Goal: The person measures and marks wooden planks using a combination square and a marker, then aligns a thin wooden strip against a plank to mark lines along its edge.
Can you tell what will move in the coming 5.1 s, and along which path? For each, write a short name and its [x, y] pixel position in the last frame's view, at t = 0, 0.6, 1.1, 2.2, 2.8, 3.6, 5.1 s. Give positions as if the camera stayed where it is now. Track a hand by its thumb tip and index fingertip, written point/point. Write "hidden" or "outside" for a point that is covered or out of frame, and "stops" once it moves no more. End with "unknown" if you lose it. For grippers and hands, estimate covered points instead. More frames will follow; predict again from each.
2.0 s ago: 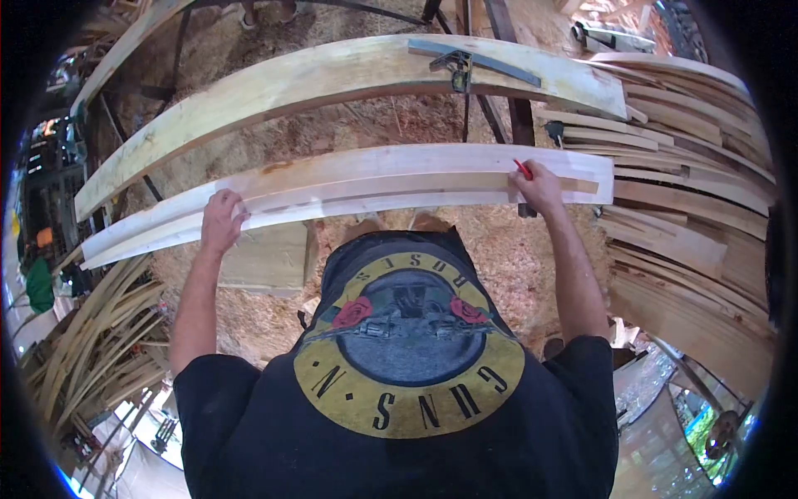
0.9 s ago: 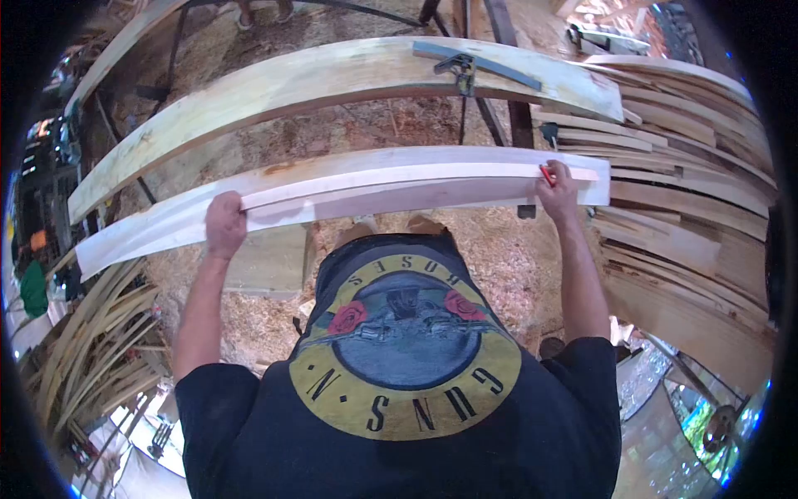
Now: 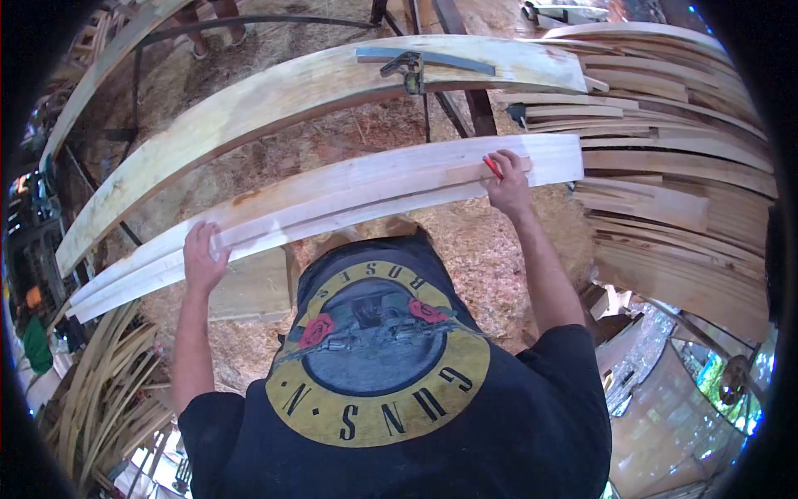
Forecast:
thin wooden strip with marks: [312, 210] [276, 220] [258, 226] [257, 228] [256, 230] [256, 237] [246, 243]
red carpenter pencil: [493, 167] [457, 170] [425, 175] [423, 176] [422, 180] [423, 187] [426, 189]
left hand: [225, 251]/[213, 226] [200, 258]/[195, 240] [189, 262]/[182, 245] [187, 264]/[181, 248] [186, 266]/[182, 250] [189, 270]/[183, 254] [196, 269]/[190, 257]
right hand: [486, 177]/[493, 155] [453, 182]/[455, 165] [420, 189]/[424, 170] [419, 189]/[421, 172] [419, 194]/[421, 177] stops

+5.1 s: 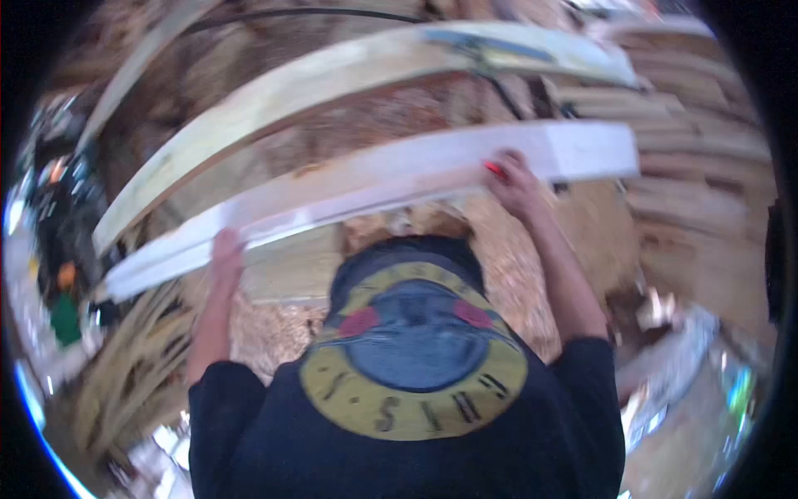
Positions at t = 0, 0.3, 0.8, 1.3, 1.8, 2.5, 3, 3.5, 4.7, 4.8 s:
thin wooden strip with marks: [305, 216] [253, 229] [255, 233] [257, 231] [256, 233] [255, 231] [301, 217] [320, 209] stops
red carpenter pencil: [495, 170] [501, 171] [502, 170] [501, 172] [500, 173] [500, 172] [497, 170] [496, 169] [496, 174] [477, 188]
left hand: [246, 244]/[241, 231] [251, 241]/[238, 229] [251, 243]/[236, 228] [249, 244]/[237, 230] [245, 246]/[236, 232] [251, 244]/[240, 229] [270, 238]/[259, 220] [272, 234]/[266, 217] stops
right hand: [489, 180]/[491, 164] [495, 177]/[497, 163] [493, 176]/[496, 165] [493, 180]/[494, 165] [492, 179]/[494, 167] [492, 180]/[494, 167] [490, 180]/[493, 162] [490, 182]/[493, 163] [498, 161]/[483, 158] [473, 172]/[458, 174]

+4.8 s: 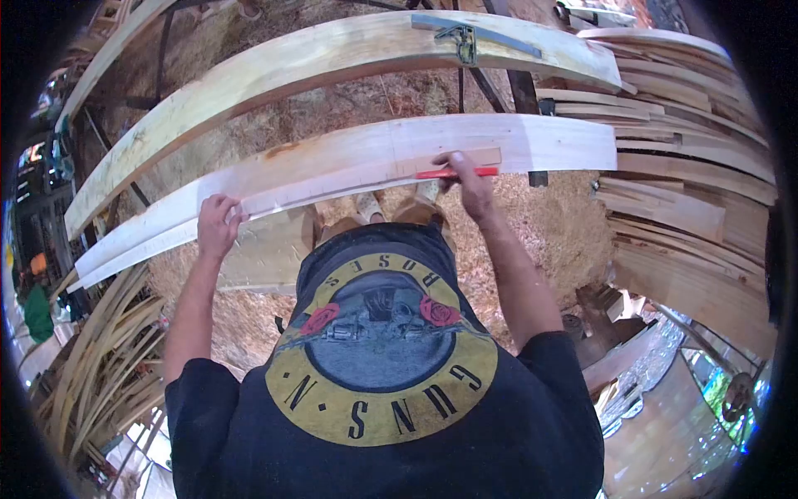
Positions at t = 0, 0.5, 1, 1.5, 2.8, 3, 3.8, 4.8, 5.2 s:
red carpenter pencil: [456, 173] [430, 187] [425, 192] [424, 194] [423, 193] [423, 193] [423, 192] [396, 198] [396, 198]
right hand: [453, 157]/[438, 159] [409, 185]/[409, 176] [406, 188]/[405, 182] [406, 188]/[403, 182] [405, 190]/[402, 183] [404, 190]/[403, 184] [405, 188]/[403, 181] [378, 196]/[378, 188] [377, 196]/[377, 187]

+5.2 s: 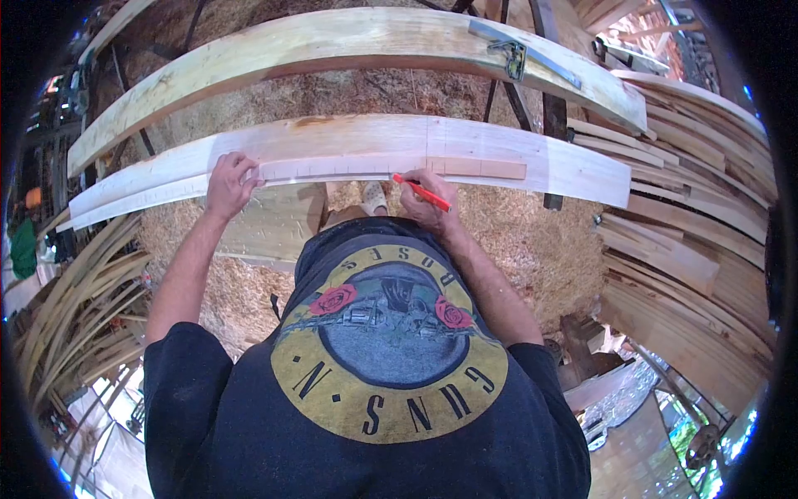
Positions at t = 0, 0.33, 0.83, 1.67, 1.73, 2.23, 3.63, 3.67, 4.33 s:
red carpenter pencil: [423, 192] [422, 192] [422, 192] [420, 192] [419, 192] [420, 192] [406, 191] stops
right hand: [404, 186]/[407, 178] [404, 187]/[406, 178] [404, 184]/[405, 177] [403, 187]/[403, 178] [403, 187]/[404, 178] [403, 187]/[404, 178] [389, 185]/[391, 178] stops

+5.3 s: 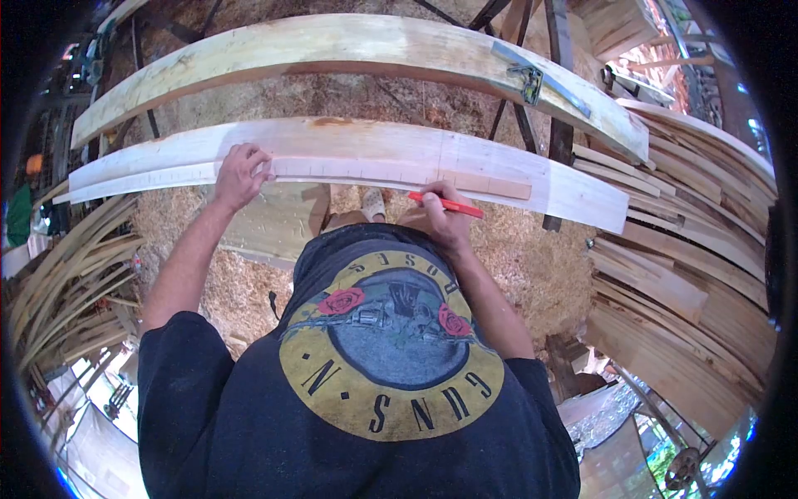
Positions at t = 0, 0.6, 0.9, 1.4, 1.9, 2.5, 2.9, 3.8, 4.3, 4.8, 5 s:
thin wooden strip with marks: [318, 168] [322, 166] [322, 165] [311, 163] [270, 81] [344, 9] [347, 19] [344, 30] [333, 47] [323, 91] [324, 130]
red carpenter pencil: [446, 205] [520, 183] [511, 184] [508, 181] [543, 118] [568, 80] [549, 120] [548, 169] [566, 150] [541, 152] [536, 175]
left hand: [269, 173]/[265, 161] [268, 173]/[267, 158] [268, 175]/[267, 158] [264, 174]/[262, 155] [219, 102]/[216, 77] [276, 28]/[277, 16] [283, 26]/[285, 14] [281, 39]/[282, 24] [272, 56]/[276, 35] [253, 102]/[265, 76] [267, 143]/[276, 116]
right hand: [429, 195]/[425, 195] [514, 191]/[515, 178] [505, 191]/[511, 181] [500, 187]/[512, 177] [532, 134]/[546, 112] [565, 90]/[574, 77] [550, 128]/[553, 122] [541, 171]/[544, 165] [558, 149]/[569, 132] [533, 161]/[539, 137] [530, 184]/[536, 162]

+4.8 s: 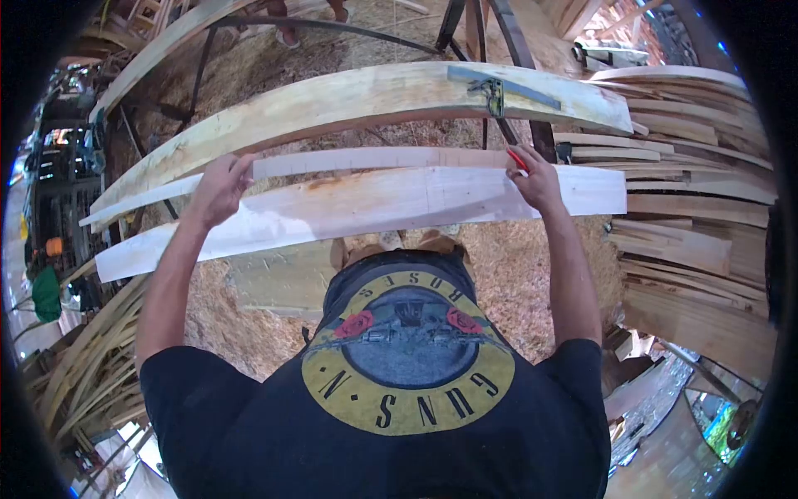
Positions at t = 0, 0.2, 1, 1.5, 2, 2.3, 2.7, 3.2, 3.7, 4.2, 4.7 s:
thin wooden strip with marks: [305, 161] [316, 194] [323, 221] [326, 225] [326, 224] [324, 226] [325, 225] [327, 225] [326, 224] [318, 224] [319, 226]
red carpenter pencil: [517, 160] [521, 182] [505, 202] stops
left hand: [251, 182]/[254, 159] [271, 214]/[273, 190] [274, 242]/[272, 223] [272, 242]/[270, 226] [272, 242]/[270, 226] [271, 242]/[270, 227] [272, 242]/[271, 226] [272, 243]/[270, 226] [274, 238]/[267, 222] [261, 236]/[225, 208] [262, 235]/[227, 206]
right hand: [512, 171]/[512, 146] [517, 193]/[517, 170] [505, 213]/[505, 195] stops

